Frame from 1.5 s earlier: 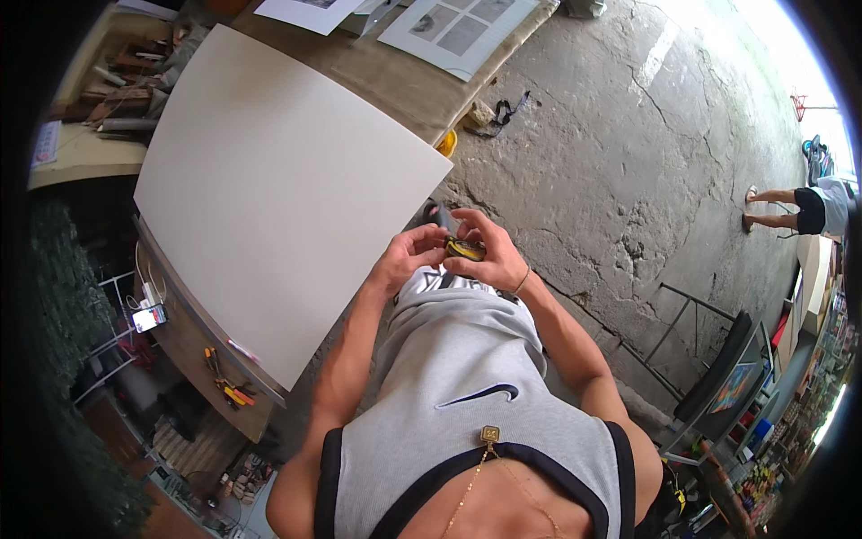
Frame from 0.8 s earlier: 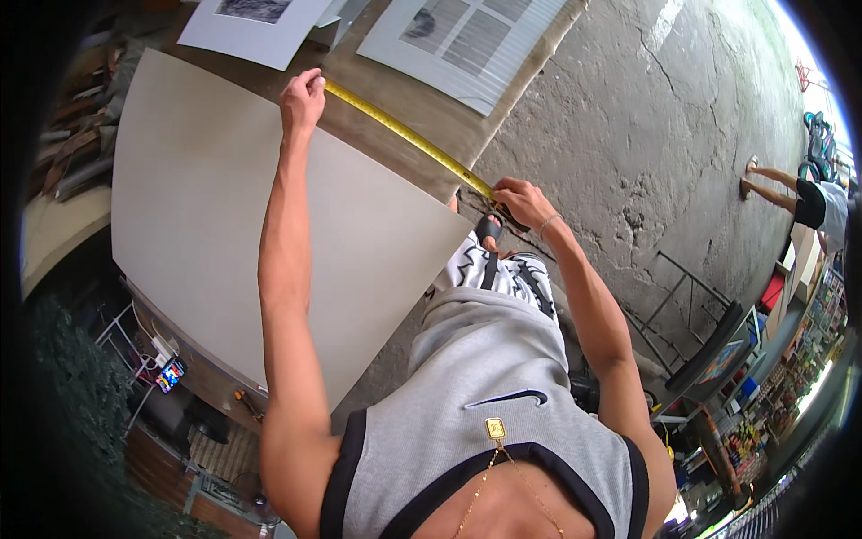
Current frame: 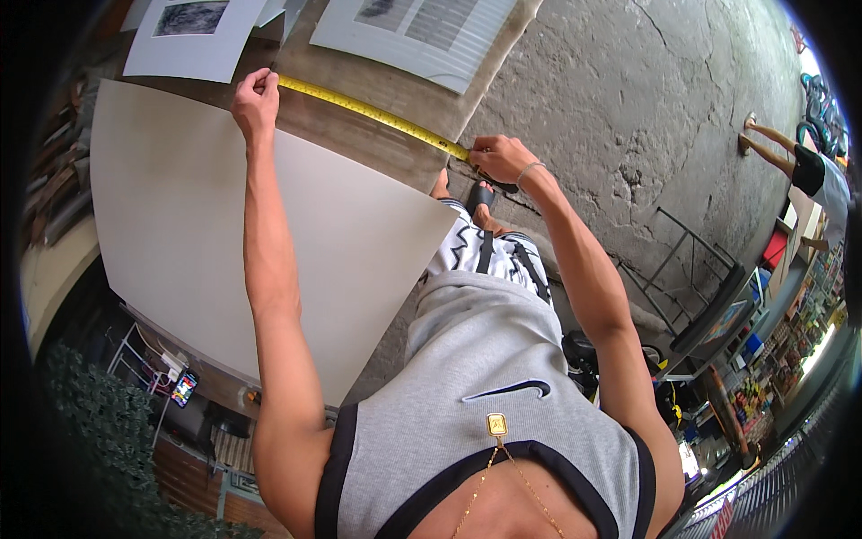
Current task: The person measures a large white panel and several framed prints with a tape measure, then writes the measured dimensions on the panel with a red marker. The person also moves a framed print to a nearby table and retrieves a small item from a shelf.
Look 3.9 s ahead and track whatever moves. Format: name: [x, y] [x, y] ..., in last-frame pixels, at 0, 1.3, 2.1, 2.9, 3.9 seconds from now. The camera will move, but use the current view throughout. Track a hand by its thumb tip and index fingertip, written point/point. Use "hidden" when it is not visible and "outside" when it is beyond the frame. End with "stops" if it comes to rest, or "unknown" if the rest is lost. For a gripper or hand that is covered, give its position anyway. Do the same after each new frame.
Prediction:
right hand: [471, 156]/[475, 156] [470, 153]/[462, 144] [476, 150]/[458, 142] stops

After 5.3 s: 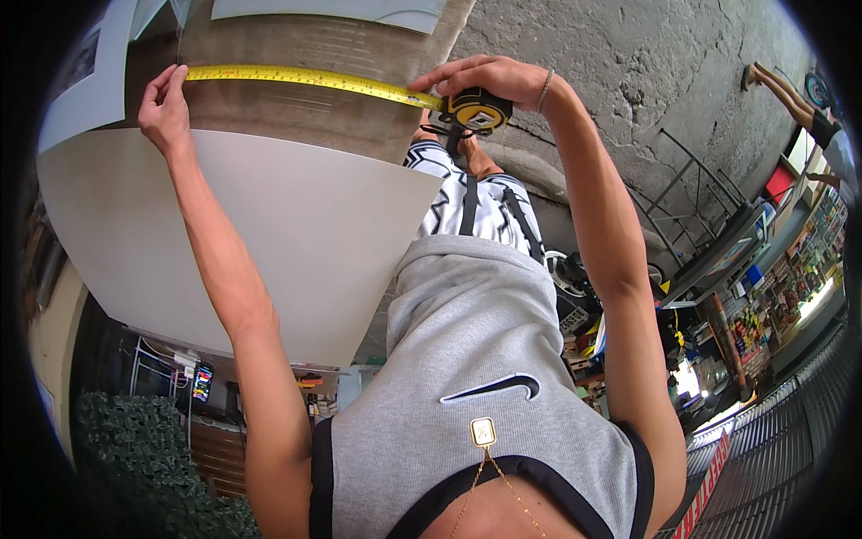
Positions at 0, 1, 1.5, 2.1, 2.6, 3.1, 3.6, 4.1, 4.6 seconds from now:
yellow and black tape measure: [477, 112] [479, 107] [478, 107] [475, 114] [472, 113] [474, 138] [525, 70] hidden hidden
left hand: [181, 66]/[174, 66] [182, 63]/[176, 64] [182, 63]/[175, 63] [181, 68]/[175, 69] [181, 67]/[175, 69] [169, 81]/[161, 75] [245, 234]/[245, 229] [343, 295]/[340, 293] [340, 309]/[336, 307]
right hand: [439, 91]/[414, 91] [440, 88]/[416, 86] [440, 88]/[415, 88] [439, 94]/[414, 94] [438, 95]/[420, 97] [447, 115]/[430, 112] [508, 72]/[478, 67] unknown

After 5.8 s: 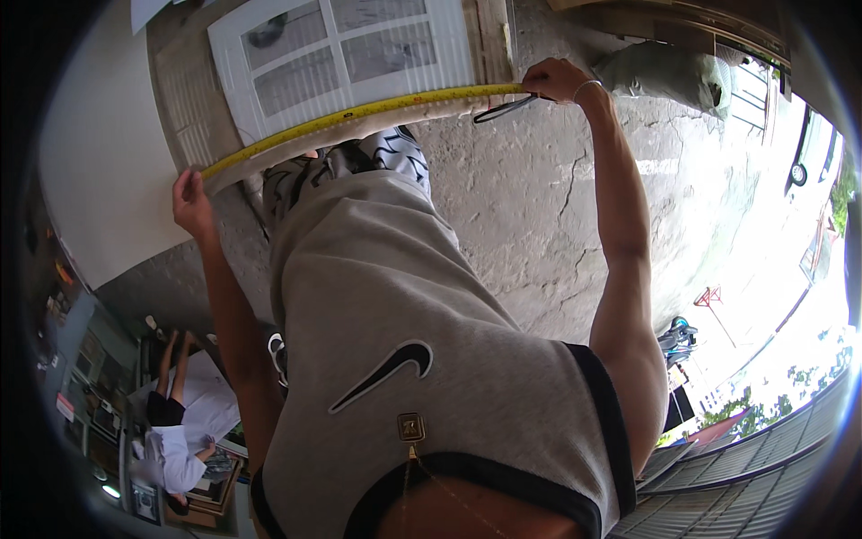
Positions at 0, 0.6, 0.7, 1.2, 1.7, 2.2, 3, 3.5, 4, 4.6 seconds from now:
yellow and black tape measure: [541, 90] [553, 92] [553, 93] [554, 92] [553, 93] [542, 103] [192, 407] [123, 385] [105, 361] [57, 284]
red marker pen: hidden hidden hidden hidden hidden hidden [66, 252] [66, 252] [64, 253] [89, 272]
left hand: [195, 173]/[187, 170] [194, 173]/[186, 172] [194, 172]/[186, 171] [194, 173]/[185, 171] [194, 169]/[186, 168] [215, 156]/[207, 155] [141, 267]/[128, 261] [149, 333]/[140, 317] [114, 348]/[115, 335] [78, 242]/[67, 230]
right hand: [526, 86]/[526, 86] [524, 88]/[524, 85] [525, 89]/[525, 85] [523, 88]/[524, 85] [525, 89]/[527, 86] [551, 94]/[552, 93] [369, 176]/[368, 144] [139, 312]/[137, 297] [82, 249]/[79, 236] [106, 266]/[106, 254]

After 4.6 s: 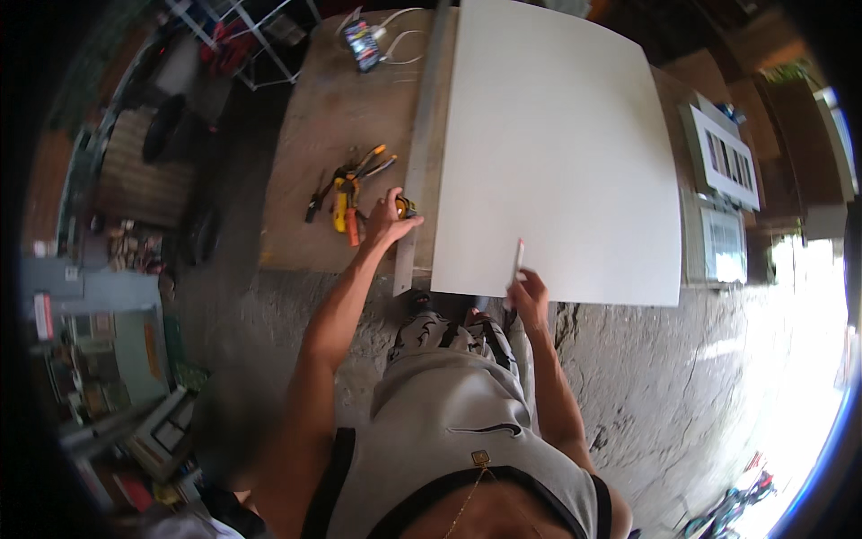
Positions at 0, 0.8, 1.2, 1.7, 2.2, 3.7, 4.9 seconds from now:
yellow and black tape measure: [404, 209] [450, 239] hidden hidden hidden hidden hidden
red marker pen: [517, 264] [673, 404] [711, 411] [763, 370] [785, 298] [728, 53] [725, 34]
left hand: [418, 220]/[396, 189] [637, 380]/[643, 357] [689, 397]/[693, 392] [751, 365]/[752, 364] [770, 306]/[767, 302] [708, 56]/[703, 54] unknown
right hand: [514, 283]/[515, 271] [659, 404]/[663, 396] [690, 402]/[692, 400] [744, 383]/[740, 378] [772, 308]/[770, 305] [724, 62]/[721, 59] [718, 40]/[722, 44]

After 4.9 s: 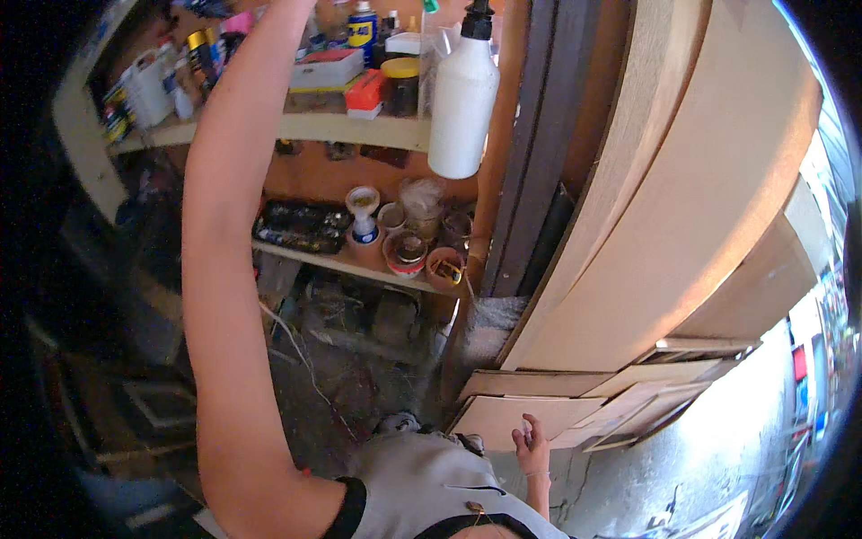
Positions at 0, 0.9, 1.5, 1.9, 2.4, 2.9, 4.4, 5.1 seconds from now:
red marker pen: [527, 430] [521, 464] [606, 520] [651, 515] [722, 486] [762, 459] hidden hidden
small white card: hidden hidden [637, 369] [664, 509] [735, 476] [773, 452] hidden hidden
left hand: outside [483, 58]/[494, 47] [654, 389]/[662, 343] [650, 501]/[640, 506] [724, 468]/[720, 467] [767, 436]/[760, 439] unknown
right hand: [515, 432]/[525, 418] [510, 465]/[527, 455] [605, 521]/[600, 520] [653, 511]/[644, 516] [726, 478]/[718, 486] [765, 453]/[761, 459] unknown

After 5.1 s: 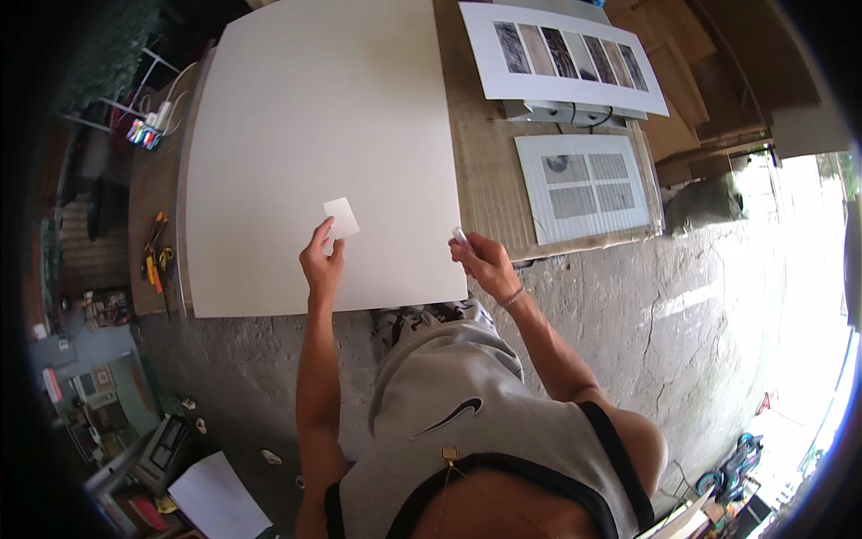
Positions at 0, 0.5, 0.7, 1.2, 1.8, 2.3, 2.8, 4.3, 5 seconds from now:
red marker pen: [463, 241] [471, 230] [455, 237] [370, 213] [311, 274] [413, 257] [496, 183] [390, 192] [389, 191]
translucent pink marker cap: hidden hidden hidden hidden hidden hidden [334, 279] [363, 237] [363, 237]
small white card: [341, 217] [351, 209] [356, 203] [356, 203] [356, 203] [356, 203] [356, 203] hidden hidden
left hand: [337, 237]/[329, 217] [350, 232]/[341, 219] [345, 230]/[331, 219] [208, 281]/[194, 278] [300, 277]/[303, 265] [371, 293]/[367, 286] [331, 289]/[332, 289] [368, 228]/[353, 234] [368, 229]/[352, 235]
right hand: [454, 250]/[451, 249] [463, 236]/[469, 232] [447, 243]/[447, 235] [368, 223]/[369, 214] [308, 281]/[311, 276] [365, 246]/[365, 276] [533, 165]/[478, 171] [368, 192]/[380, 192] [369, 190]/[379, 192]

